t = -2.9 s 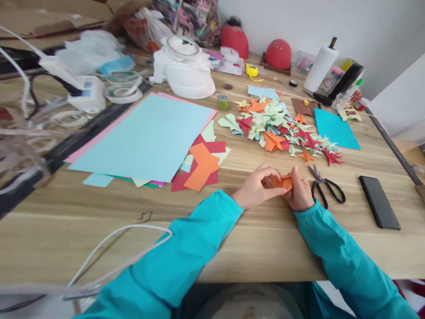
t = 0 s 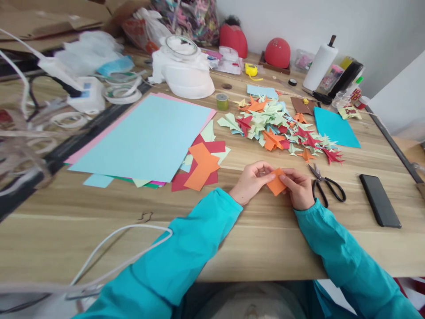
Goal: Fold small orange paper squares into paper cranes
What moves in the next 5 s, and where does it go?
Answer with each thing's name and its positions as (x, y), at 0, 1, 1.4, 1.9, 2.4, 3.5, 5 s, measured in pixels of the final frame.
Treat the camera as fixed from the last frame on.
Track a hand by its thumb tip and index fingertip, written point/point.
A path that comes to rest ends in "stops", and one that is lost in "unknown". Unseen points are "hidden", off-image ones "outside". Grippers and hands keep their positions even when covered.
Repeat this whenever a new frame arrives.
small orange folded paper square: (277, 183) (275, 186) (278, 177) (278, 172) (277, 168) (281, 166) (281, 171)
left hand: (280, 176)/(275, 173) (277, 179)/(273, 177) (276, 171)/(277, 162) (282, 182)/(281, 166) (279, 171)/(277, 163) (280, 176)/(276, 171) (280, 178)/(280, 184)
right hand: (280, 176)/(278, 172) (279, 178)/(276, 175) (284, 173)/(283, 166) (286, 172)/(283, 165) (287, 175)/(282, 164) (283, 175)/(284, 172) (286, 172)/(288, 170)

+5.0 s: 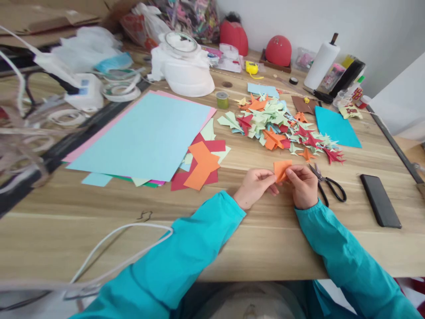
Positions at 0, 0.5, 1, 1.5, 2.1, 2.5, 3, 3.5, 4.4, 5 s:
left hand: (281, 178)/(281, 184) (280, 180)/(282, 185) (283, 180)/(284, 182) (283, 181)/(283, 183) (281, 183)/(284, 184) (281, 185)/(286, 183) (283, 184)/(286, 181) (288, 180)/(285, 180) (290, 183)/(285, 191) (283, 187)/(279, 193)
right hand: (287, 171)/(289, 170) (287, 170)/(291, 169) (285, 171)/(291, 172) (285, 172)/(289, 172) (287, 170)/(293, 169) (289, 169)/(295, 168) (288, 170)/(294, 168) (284, 173)/(289, 171) (287, 171)/(289, 186) (278, 180)/(278, 191)

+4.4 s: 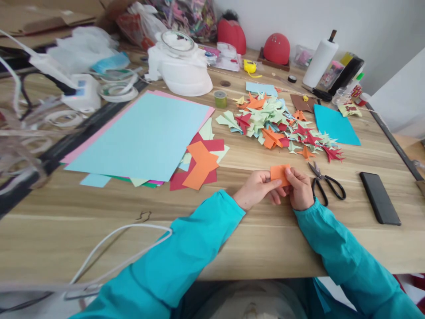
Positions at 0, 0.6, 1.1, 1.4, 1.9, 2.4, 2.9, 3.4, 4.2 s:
left hand: (288, 181)/(284, 189) (282, 185)/(278, 192) (286, 182)/(278, 190) (284, 182)/(280, 189) (284, 182)/(280, 189) (287, 184)/(281, 191) (285, 182)/(280, 189) (273, 166)/(269, 174) (278, 171)/(274, 175)
right hand: (285, 170)/(288, 185) (277, 179)/(277, 190) (281, 173)/(281, 183) (284, 170)/(282, 180) (281, 173)/(281, 182) (288, 166)/(283, 181) (290, 164)/(286, 174) (275, 179)/(281, 190) (273, 182)/(277, 192)

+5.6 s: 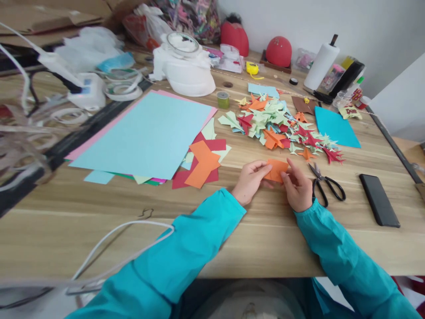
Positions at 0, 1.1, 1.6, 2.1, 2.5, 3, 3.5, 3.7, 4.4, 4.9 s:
small orange folded paper square: (277, 171) (277, 173) (275, 179) stops
right hand: (282, 175)/(285, 160) (280, 174)/(278, 168) (276, 177)/(277, 181) (277, 175)/(277, 181) (275, 177)/(278, 182) (274, 177)/(278, 184) (277, 175)/(280, 184) (277, 176)/(279, 183) (275, 178)/(280, 186) (275, 179)/(279, 186)

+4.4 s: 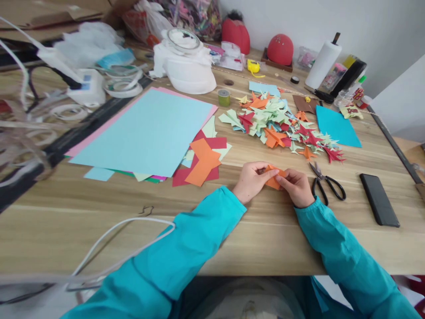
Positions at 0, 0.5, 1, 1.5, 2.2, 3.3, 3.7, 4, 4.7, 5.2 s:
left hand: (281, 171)/(279, 172) (281, 172)/(277, 166) (274, 167)/(275, 160) (269, 160)/(273, 159) (278, 169)/(273, 163) (279, 167)/(277, 177) (283, 169)/(275, 179) (284, 174)/(273, 182) (281, 173)/(271, 179) (279, 173)/(272, 181)
right hand: (275, 177)/(281, 185) (276, 178)/(280, 184) (276, 178)/(281, 184) (277, 177)/(282, 184) (279, 175)/(282, 182) (273, 181)/(277, 186) (273, 182)/(277, 187) (275, 181)/(277, 188) (284, 172)/(282, 179) (277, 164)/(279, 173)

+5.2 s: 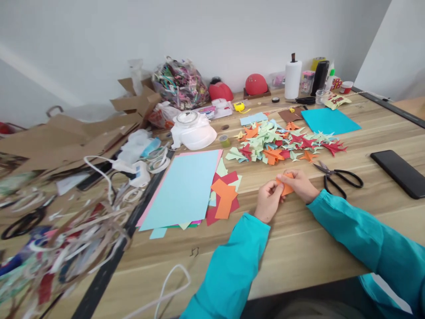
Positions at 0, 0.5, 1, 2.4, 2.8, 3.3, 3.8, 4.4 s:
left hand: (285, 183)/(283, 191) (291, 188)/(291, 193) (289, 188)/(286, 195) (292, 189)/(293, 199) stops
right hand: (278, 176)/(285, 183) (284, 178)/(290, 186) (286, 174)/(291, 183) (286, 173)/(292, 182) (286, 173)/(293, 182) (285, 176)/(293, 184) (284, 180)/(289, 181) (283, 186)/(291, 184)

